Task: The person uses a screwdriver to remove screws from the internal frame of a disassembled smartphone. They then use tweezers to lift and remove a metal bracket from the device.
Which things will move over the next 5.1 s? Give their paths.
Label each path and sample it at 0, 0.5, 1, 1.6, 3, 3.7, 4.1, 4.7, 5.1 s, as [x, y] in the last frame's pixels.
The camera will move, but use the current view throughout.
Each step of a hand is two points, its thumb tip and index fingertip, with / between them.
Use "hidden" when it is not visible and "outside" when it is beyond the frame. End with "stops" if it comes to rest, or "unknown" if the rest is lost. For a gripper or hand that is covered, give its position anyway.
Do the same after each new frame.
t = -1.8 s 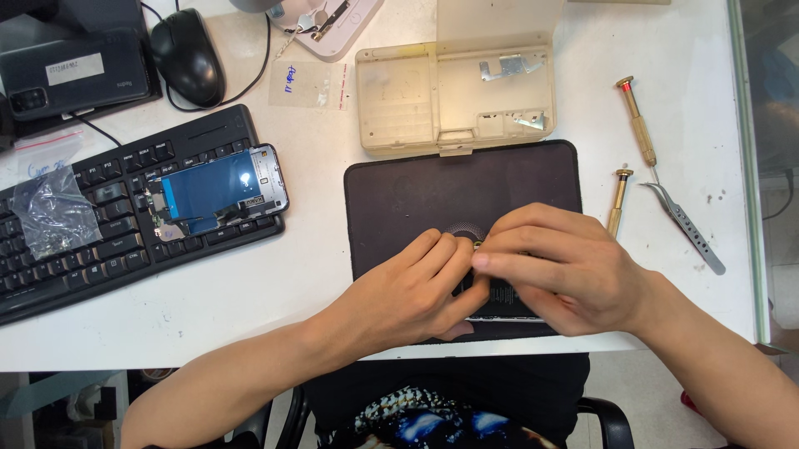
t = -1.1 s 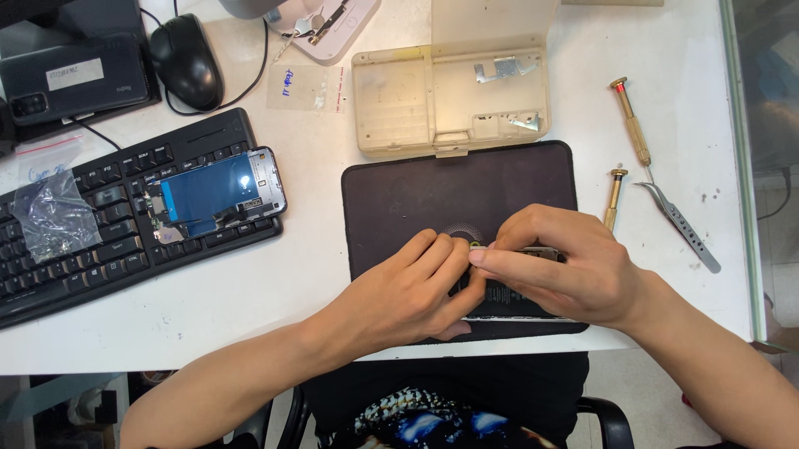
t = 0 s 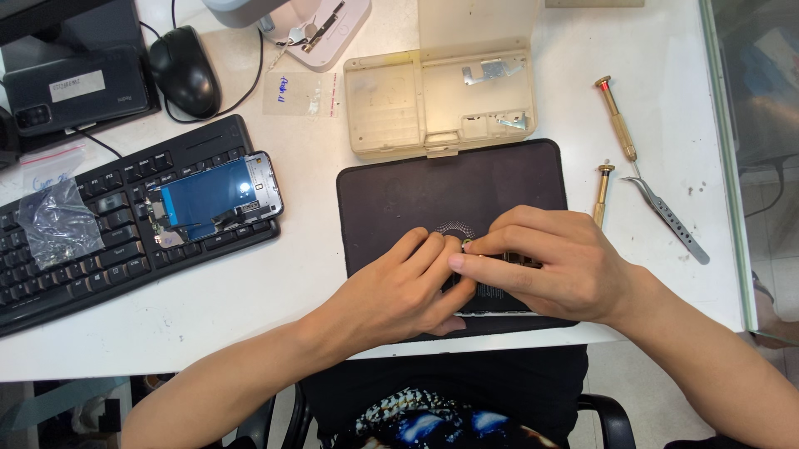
gold screwdriver with blue band: hidden hidden [487, 196] [450, 186] [526, 255] [527, 282] stops
left hand: [462, 329]/[459, 273] [466, 325]/[465, 264] [461, 324]/[461, 263] [458, 319]/[456, 265] [480, 304]/[461, 266] [478, 307]/[464, 267] [471, 303]/[464, 268] [480, 307]/[463, 265] [482, 326]/[462, 269]
right hand: [471, 273]/[452, 257] [481, 264]/[458, 249] [493, 197]/[504, 166] [458, 185]/[453, 161] [523, 248]/[549, 198] [522, 285]/[564, 244] [526, 287]/[568, 245] [526, 283]/[565, 241] [534, 289]/[577, 249]

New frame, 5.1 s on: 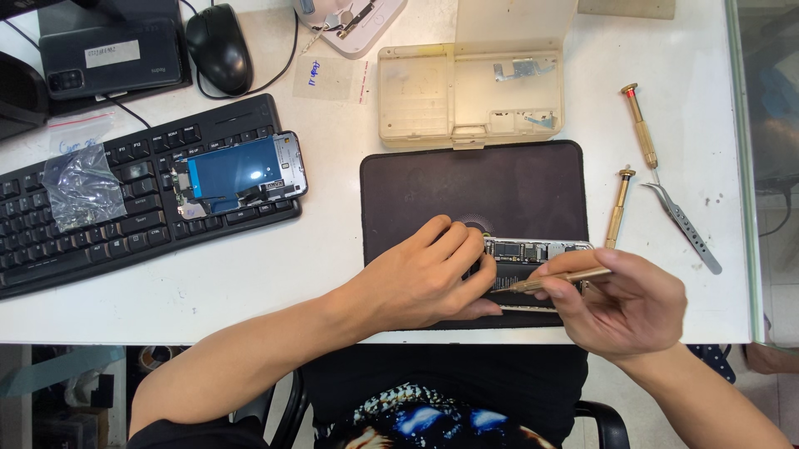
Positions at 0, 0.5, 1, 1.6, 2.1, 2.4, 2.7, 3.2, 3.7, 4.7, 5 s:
gold screwdriver with blue band: [552, 279] [525, 250] [521, 252] [518, 252] [528, 256] [520, 261] [527, 262] [522, 263] [524, 257] [526, 237] [517, 247]
left hand: [498, 318]/[481, 260] [467, 324]/[483, 253] [466, 325]/[482, 253] [463, 324]/[480, 255] [471, 320]/[482, 258] [458, 317]/[472, 257] [451, 315]/[471, 249] [455, 316]/[470, 270] [458, 308]/[478, 253] [474, 309]/[482, 258] [472, 308]/[483, 253]
right hand: [553, 284]/[603, 245] [514, 264]/[535, 233] [508, 263]/[531, 234] [504, 261]/[530, 235] [502, 265]/[496, 251] [497, 271]/[486, 257] [493, 269]/[485, 254] [510, 267]/[490, 257] [499, 265]/[487, 250] [487, 251]/[485, 227] [485, 255]/[475, 244]

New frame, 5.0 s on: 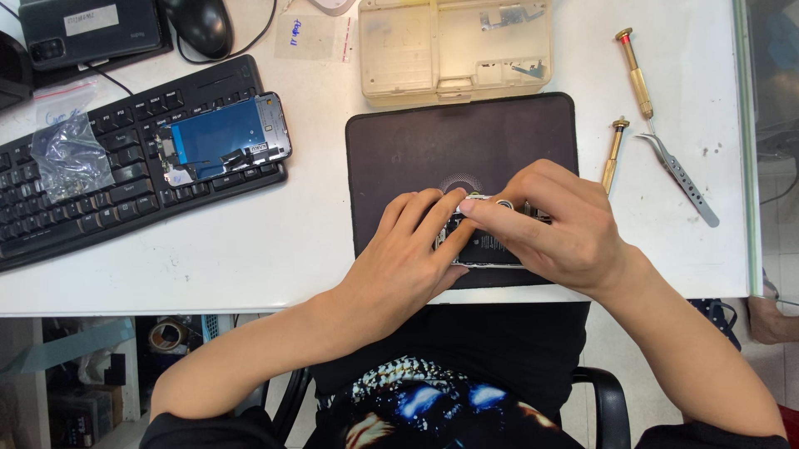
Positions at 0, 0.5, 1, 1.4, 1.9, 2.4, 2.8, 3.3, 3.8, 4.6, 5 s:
opened white smartphone body: [502, 234] [502, 233] [506, 233] [507, 233] [507, 242] [494, 238] [455, 237] stops
gold screwdriver with blue band: [504, 206] [515, 219] [523, 230] [508, 239] [516, 236] [539, 231] [534, 256] [512, 230] [512, 249] [506, 247] [521, 242]
left hand: [462, 273]/[472, 216] [462, 275]/[463, 221] [464, 278]/[458, 193] [468, 278]/[452, 191] [462, 279]/[454, 192] [440, 249]/[438, 184] [423, 255]/[437, 226] [452, 263]/[454, 222] [451, 265]/[455, 227] [452, 265]/[454, 227] [451, 263]/[455, 219]
right hand: [472, 217]/[459, 202] [499, 225]/[504, 197] [519, 231]/[502, 206] [501, 235]/[481, 212] [513, 224]/[486, 215] [538, 233]/[525, 211] [521, 261]/[506, 230] [492, 219]/[484, 196] [502, 226]/[475, 206] [493, 230]/[484, 210] [495, 224]/[488, 208]

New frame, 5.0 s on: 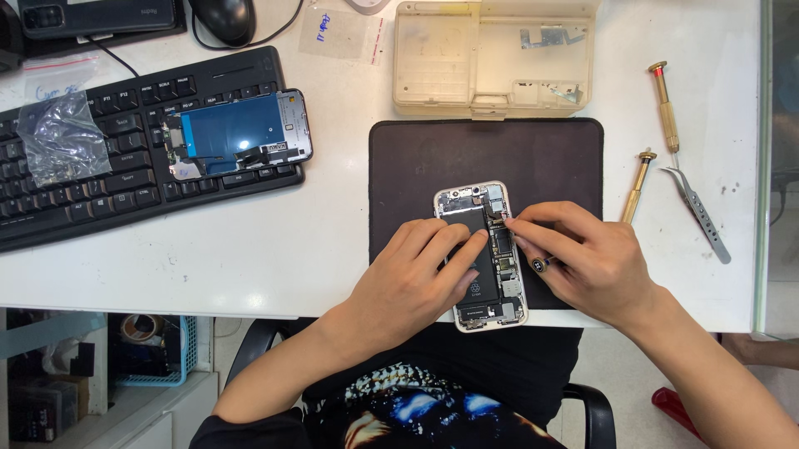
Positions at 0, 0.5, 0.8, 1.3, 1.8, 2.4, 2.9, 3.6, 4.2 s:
gold screwdriver with blue band: [544, 263] [532, 261] [538, 256] [519, 270] [528, 272] [535, 268] [539, 268] [530, 271] [527, 276]

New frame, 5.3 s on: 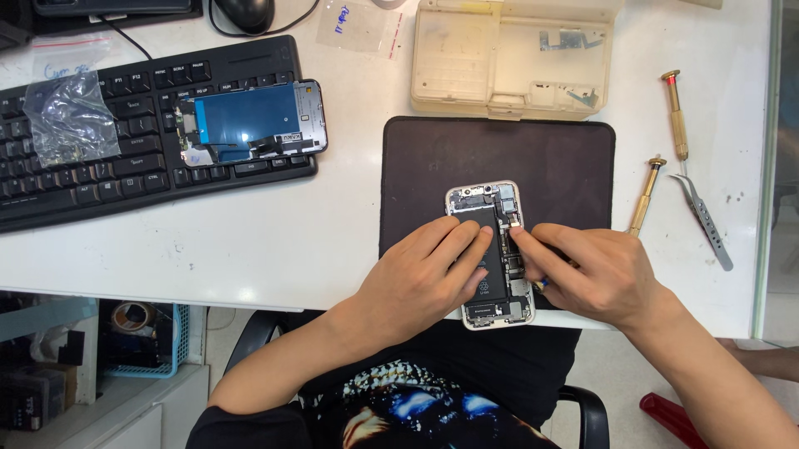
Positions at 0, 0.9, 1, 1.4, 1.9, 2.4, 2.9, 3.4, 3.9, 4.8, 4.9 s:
gold screwdriver with blue band: [541, 283] [542, 283] [540, 283] [536, 285] [545, 284] [534, 258] [536, 261] [549, 261] [527, 240] [528, 231] [528, 232]
left hand: [480, 274]/[485, 231] [478, 277]/[483, 234] [478, 277]/[484, 234] [478, 278]/[481, 235] [476, 277]/[482, 235] [478, 277]/[483, 236] [480, 276]/[483, 236] [481, 277]/[483, 224] [489, 285]/[480, 215] stops
right hand: [530, 252]/[515, 232] [529, 253]/[517, 232] [523, 254]/[518, 234] [526, 261]/[514, 233] [523, 249]/[512, 229] [509, 233]/[506, 203] [506, 238]/[496, 206] [514, 234]/[509, 212] [496, 226]/[511, 203] stops

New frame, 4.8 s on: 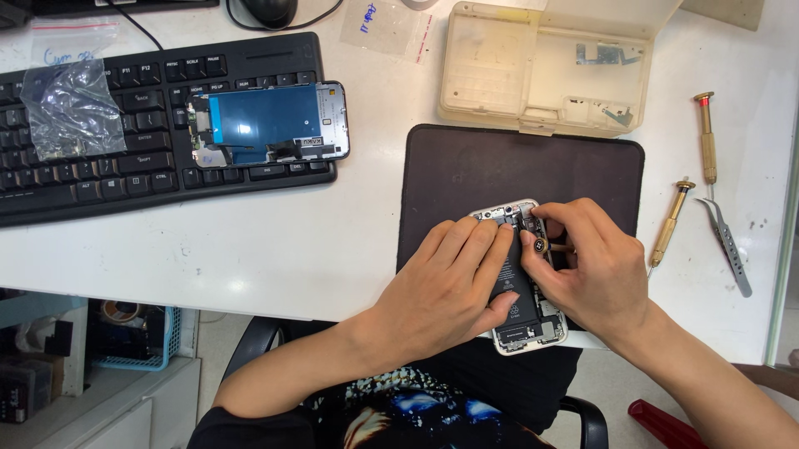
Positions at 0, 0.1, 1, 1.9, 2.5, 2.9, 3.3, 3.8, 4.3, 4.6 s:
opened white smartphone body: [517, 277] [517, 277] [518, 277] [512, 276] [496, 280] [500, 288] [517, 291] [521, 281] [533, 278] [533, 278]
gold screwdriver with blue band: [553, 247] [553, 247] [539, 266] [543, 272] [543, 281] [736, 138] [646, 222] [676, 180] [592, 187] [605, 192]
left hand: [514, 304]/[503, 231] [513, 305]/[502, 231] [511, 302]/[504, 227] [503, 296]/[508, 222] [487, 300]/[488, 234] [457, 322]/[475, 265] [488, 321]/[478, 294] [510, 318]/[487, 305] [486, 129]/[501, 68] [492, 112]/[494, 53]
right hand: [523, 236]/[537, 215] [521, 237]/[535, 215] [532, 262]/[522, 228] [536, 270]/[525, 237] [540, 281]/[527, 246] [692, 132]/[702, 110] [625, 224]/[636, 213] [654, 186]/[660, 175] [575, 185]/[581, 159] [583, 184]/[590, 151]

